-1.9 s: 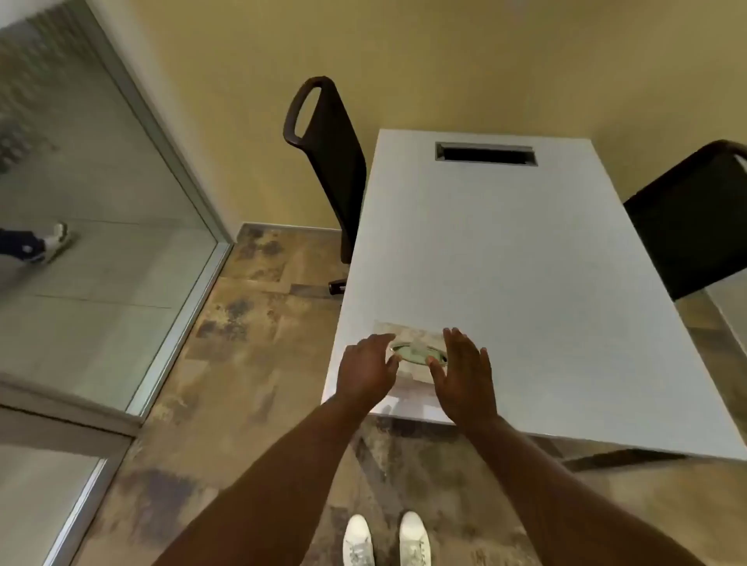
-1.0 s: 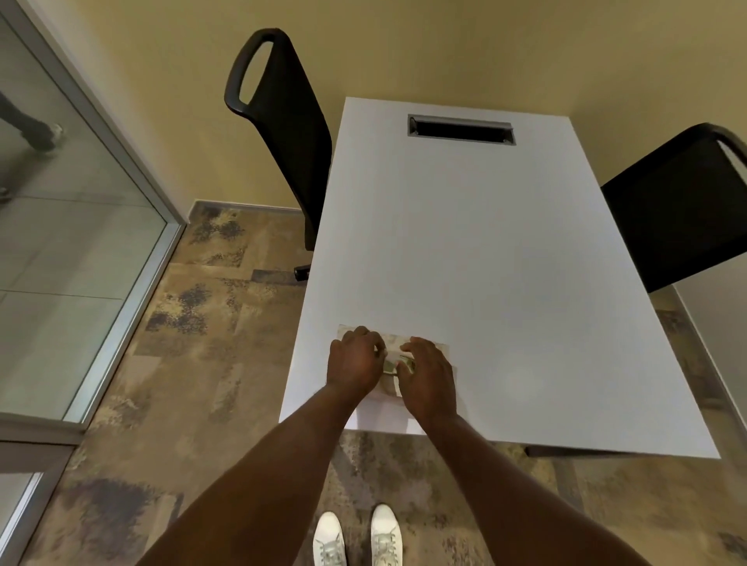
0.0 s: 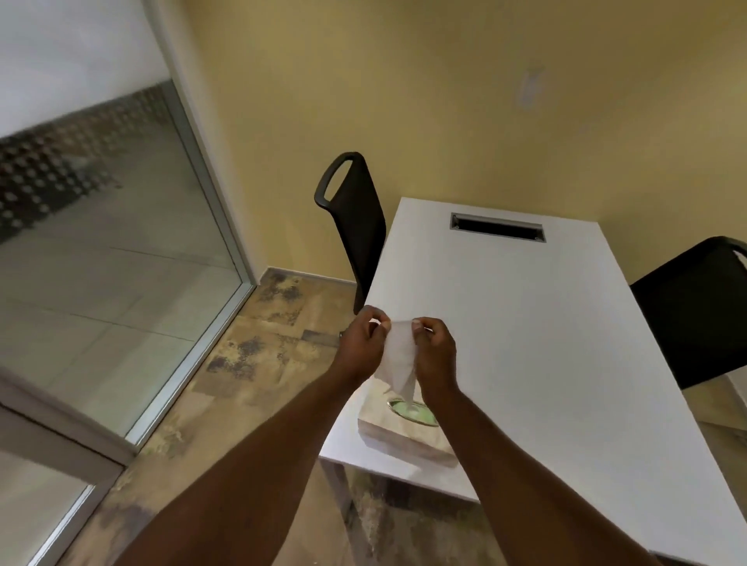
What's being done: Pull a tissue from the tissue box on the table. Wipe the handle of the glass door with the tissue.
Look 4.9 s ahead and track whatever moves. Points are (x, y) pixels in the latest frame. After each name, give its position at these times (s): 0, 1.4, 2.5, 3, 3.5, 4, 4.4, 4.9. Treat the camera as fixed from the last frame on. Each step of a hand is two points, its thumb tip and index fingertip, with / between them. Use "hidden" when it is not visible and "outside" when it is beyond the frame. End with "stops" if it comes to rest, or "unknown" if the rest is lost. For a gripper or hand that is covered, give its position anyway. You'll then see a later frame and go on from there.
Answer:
white paper tissue: (399, 354) outside outside outside outside outside outside outside
left hand: (382, 323)/(388, 326) outside outside outside outside outside outside outside
right hand: (418, 324)/(414, 324) outside outside outside outside outside outside outside

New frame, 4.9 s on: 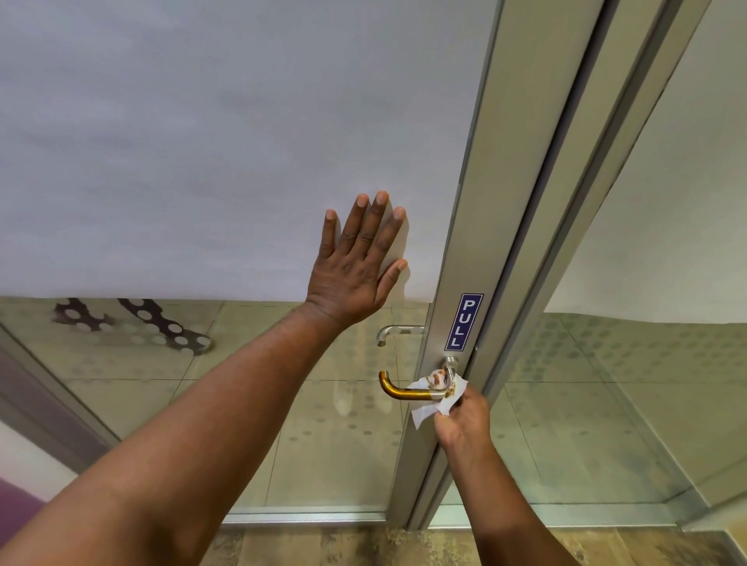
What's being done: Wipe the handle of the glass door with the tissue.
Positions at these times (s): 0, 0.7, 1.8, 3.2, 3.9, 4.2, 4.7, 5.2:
white paper tissue: (438, 398) (449, 379) (433, 403) (374, 373) (425, 395) (449, 413) (442, 427) (447, 412)
left hand: (399, 256)/(390, 204) (399, 256)/(391, 203) (401, 257)/(390, 204) (400, 257)/(391, 204) (401, 288)/(404, 251) (442, 413)/(439, 389) (418, 408)/(431, 393) (441, 417)/(436, 411)
right hand: (449, 381)/(445, 373) (444, 376)/(445, 370) (441, 424)/(434, 384) (377, 363)/(381, 373) (432, 375)/(442, 376) (447, 383)/(452, 383) (456, 396)/(446, 388) (466, 408)/(455, 387)

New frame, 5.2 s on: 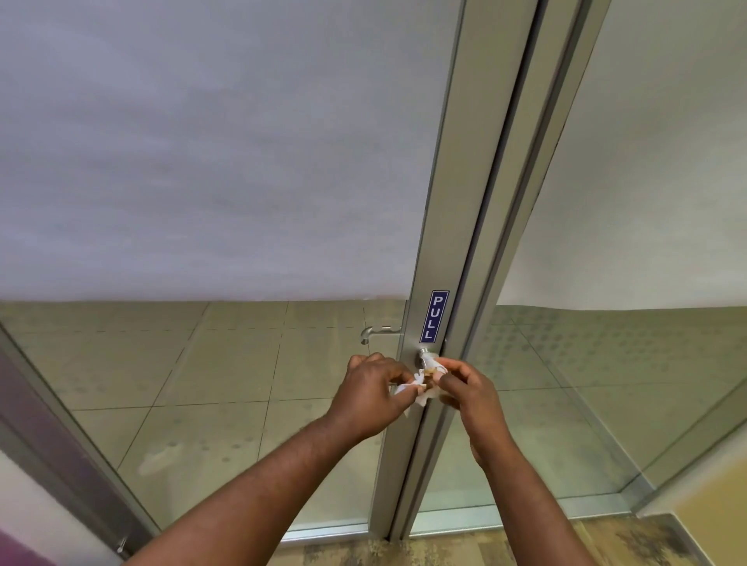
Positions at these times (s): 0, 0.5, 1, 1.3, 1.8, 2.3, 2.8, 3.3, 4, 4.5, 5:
white paper tissue: (424, 380) (416, 399) (422, 390) (422, 397) (439, 359) (426, 360) (417, 370) (425, 362) (436, 351) (416, 372) (417, 372)
left hand: (419, 385)/(415, 382) (422, 380)/(418, 373) (416, 376)/(413, 363) (423, 394)/(421, 363) (383, 247)/(382, 220) (376, 236)/(375, 205) stops
right hand: (439, 374)/(429, 361) (423, 400)/(421, 377) (432, 388)/(429, 377) (431, 400)/(425, 381) (444, 365)/(448, 351) (431, 365)/(426, 360) (429, 378)/(428, 371) (425, 373)/(424, 368) (421, 365)/(426, 348) (437, 377)/(425, 368) (432, 379)/(425, 369)

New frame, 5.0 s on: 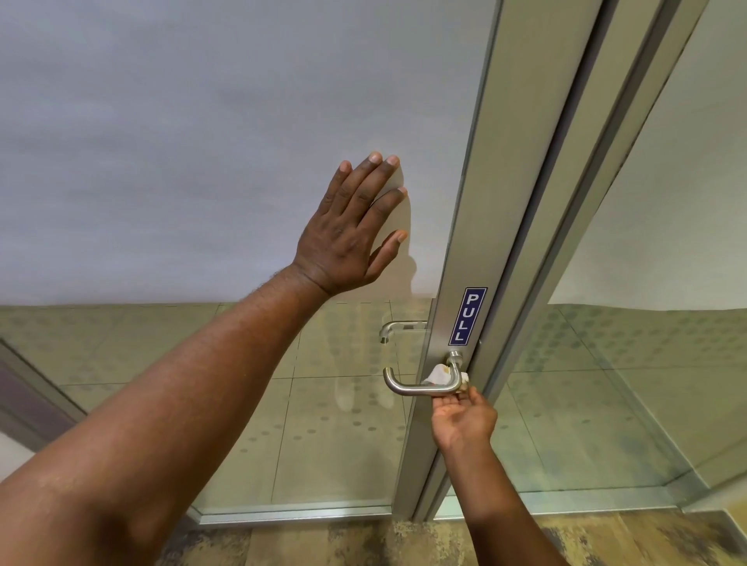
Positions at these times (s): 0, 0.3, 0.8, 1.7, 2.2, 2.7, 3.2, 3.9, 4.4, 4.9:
white paper tissue: (445, 377) (464, 385) (466, 369) (395, 359) (390, 368) (452, 379) (462, 372) (478, 375) (453, 360) (461, 378)
right hand: (464, 387)/(455, 374) (470, 391)/(466, 388) (471, 377)/(469, 360) (387, 382)/(382, 372) (390, 408)/(378, 395) (441, 398)/(439, 377) (462, 373)/(463, 367) (478, 385)/(489, 374) (460, 366)/(459, 353) (454, 383)/(453, 369)

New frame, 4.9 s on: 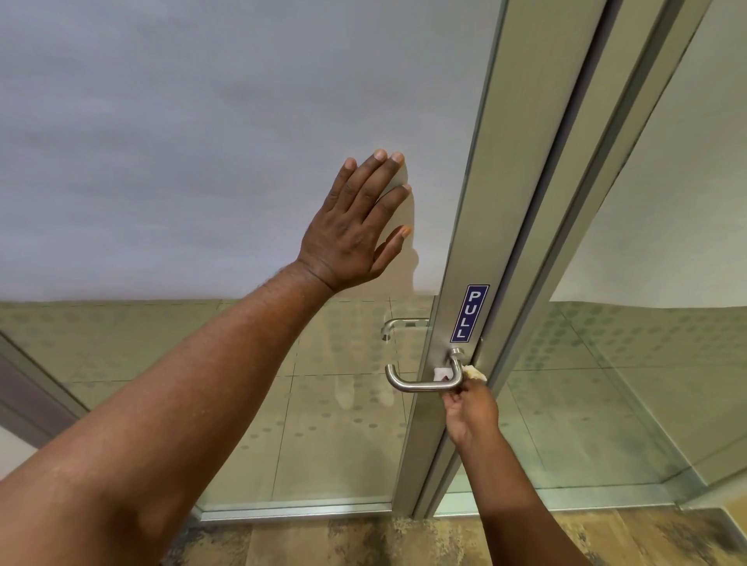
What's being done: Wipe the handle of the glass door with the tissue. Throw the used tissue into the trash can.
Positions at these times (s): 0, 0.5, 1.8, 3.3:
white paper tissue: (462, 375) (463, 381) (421, 407) outside
left hand: (398, 217)/(394, 174) (400, 218)/(395, 173) (389, 246)/(383, 212) outside
right hand: (456, 380)/(455, 366) (460, 385)/(458, 377) (411, 420)/(411, 401) outside

